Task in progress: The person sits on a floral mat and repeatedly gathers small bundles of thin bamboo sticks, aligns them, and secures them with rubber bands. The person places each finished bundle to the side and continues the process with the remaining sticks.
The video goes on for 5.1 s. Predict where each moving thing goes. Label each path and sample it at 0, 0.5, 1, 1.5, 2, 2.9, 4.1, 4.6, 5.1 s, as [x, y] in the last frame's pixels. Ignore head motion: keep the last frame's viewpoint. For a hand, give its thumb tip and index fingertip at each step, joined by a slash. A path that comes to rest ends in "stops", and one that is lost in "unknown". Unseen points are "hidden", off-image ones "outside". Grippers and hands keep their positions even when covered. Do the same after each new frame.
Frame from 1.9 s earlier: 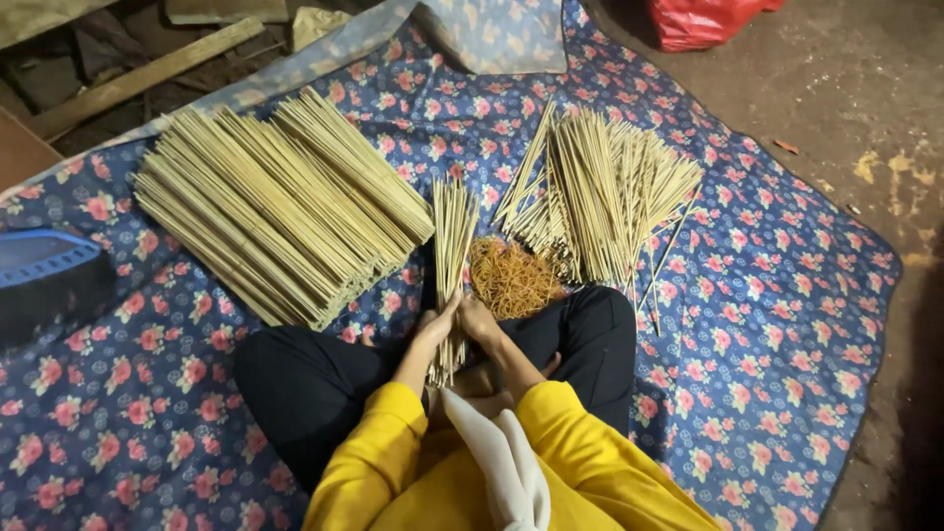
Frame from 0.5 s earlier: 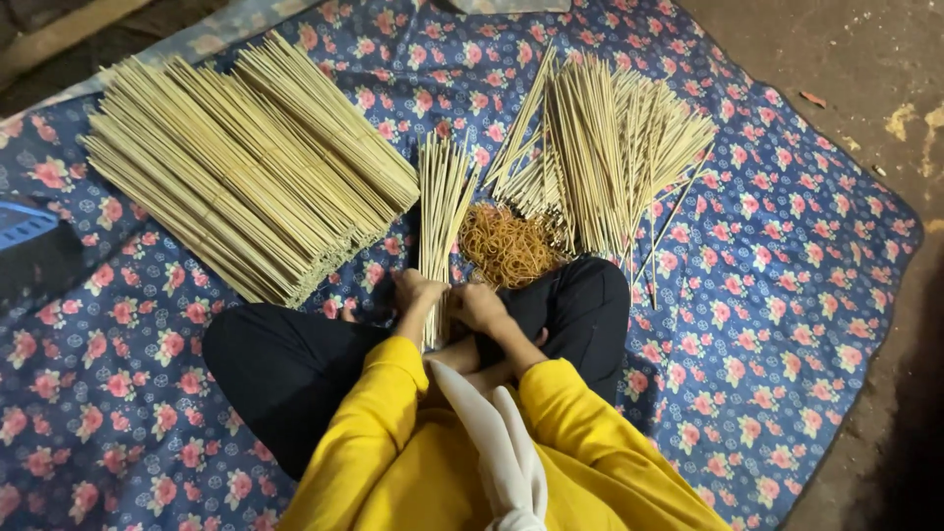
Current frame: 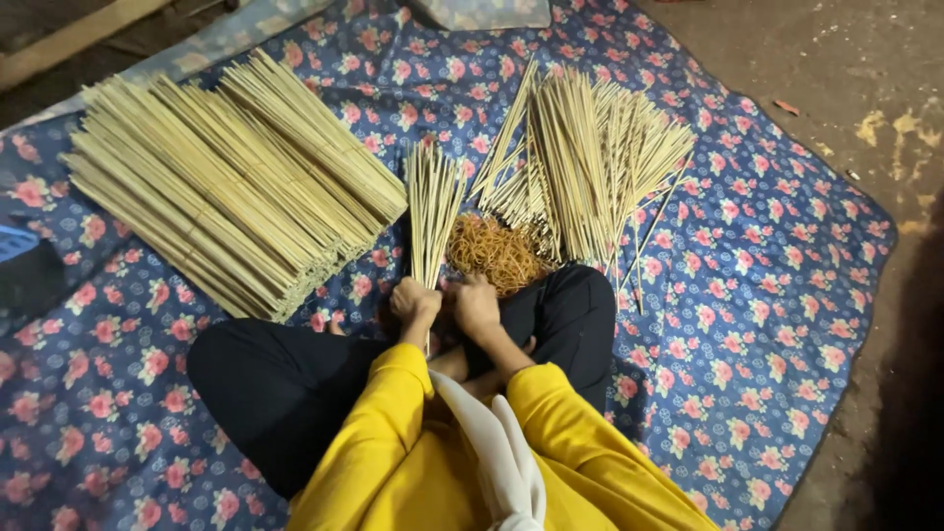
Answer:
small bundle of bamboo sticks: [428, 248] [426, 255] [464, 239] [454, 247] [435, 272] [383, 289] [369, 328] [419, 313] [364, 324]
orange rubber band: hidden hidden hidden hidden hidden hidden hidden [492, 294] [535, 277]
left hand: [427, 295]/[419, 293] [435, 297]/[426, 294] [464, 302]/[452, 292] [461, 300]/[449, 290] [469, 304]/[457, 296] [417, 285]/[421, 261] [422, 303]/[424, 281] [462, 302]/[460, 270] [418, 304]/[414, 275]
right hand: [458, 297]/[455, 291] [492, 266]/[498, 266] [419, 285]/[437, 243] [400, 284]/[407, 255] [398, 303]/[403, 273] [505, 247]/[504, 240] [474, 279]/[488, 277] [498, 287]/[500, 305] [540, 282]/[541, 254]

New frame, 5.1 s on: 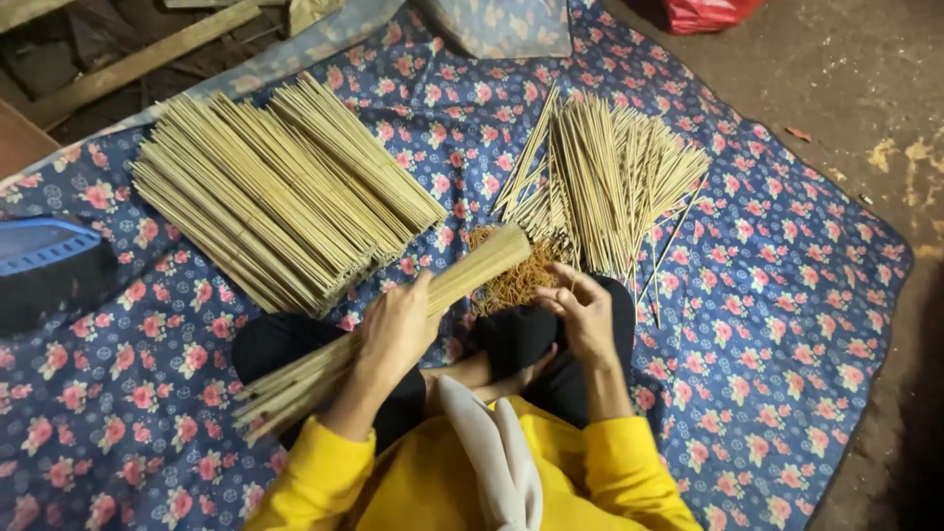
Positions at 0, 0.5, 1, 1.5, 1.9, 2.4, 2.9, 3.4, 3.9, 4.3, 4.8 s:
small bundle of bamboo sticks: [386, 327] [394, 350] [423, 317] [426, 349] [365, 326] [453, 218] [470, 244] [491, 255] [455, 233] [468, 232] [457, 266]
orange rubber band: [552, 286] [513, 292] [488, 300] [489, 322] [481, 352] hidden hidden hidden hidden hidden hidden
left hand: [438, 310]/[435, 282] [445, 339]/[446, 312] [462, 305]/[444, 261] [467, 344]/[480, 301] [446, 329]/[454, 327] [475, 202]/[429, 190] [496, 219]/[486, 217] [522, 241]/[504, 231] [472, 185]/[463, 197] [479, 193]/[476, 209] [486, 246]/[471, 247]
right hand: [556, 291]/[558, 265] [504, 321]/[498, 292] [560, 351]/[553, 321] [560, 307]/[566, 229] [519, 322]/[517, 298] [475, 350]/[483, 341] [457, 337]/[475, 315] [465, 307]/[477, 275] [470, 326]/[483, 317] [475, 330]/[485, 316] [465, 349]/[467, 342]

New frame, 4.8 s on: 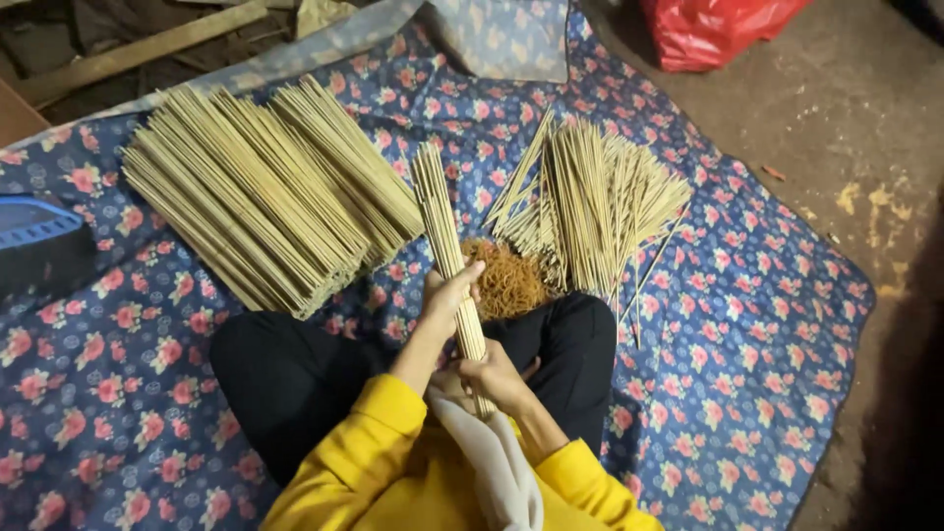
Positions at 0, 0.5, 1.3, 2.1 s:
small bundle of bamboo sticks: [454, 280] [412, 226] [348, 162] hidden
left hand: [484, 261]/[468, 262] [456, 267]/[410, 247] [391, 205]/[367, 172] [386, 259]/[354, 230]
right hand: [457, 363]/[460, 356] [442, 327]/[449, 289] [387, 231]/[384, 193] [381, 272]/[378, 238]

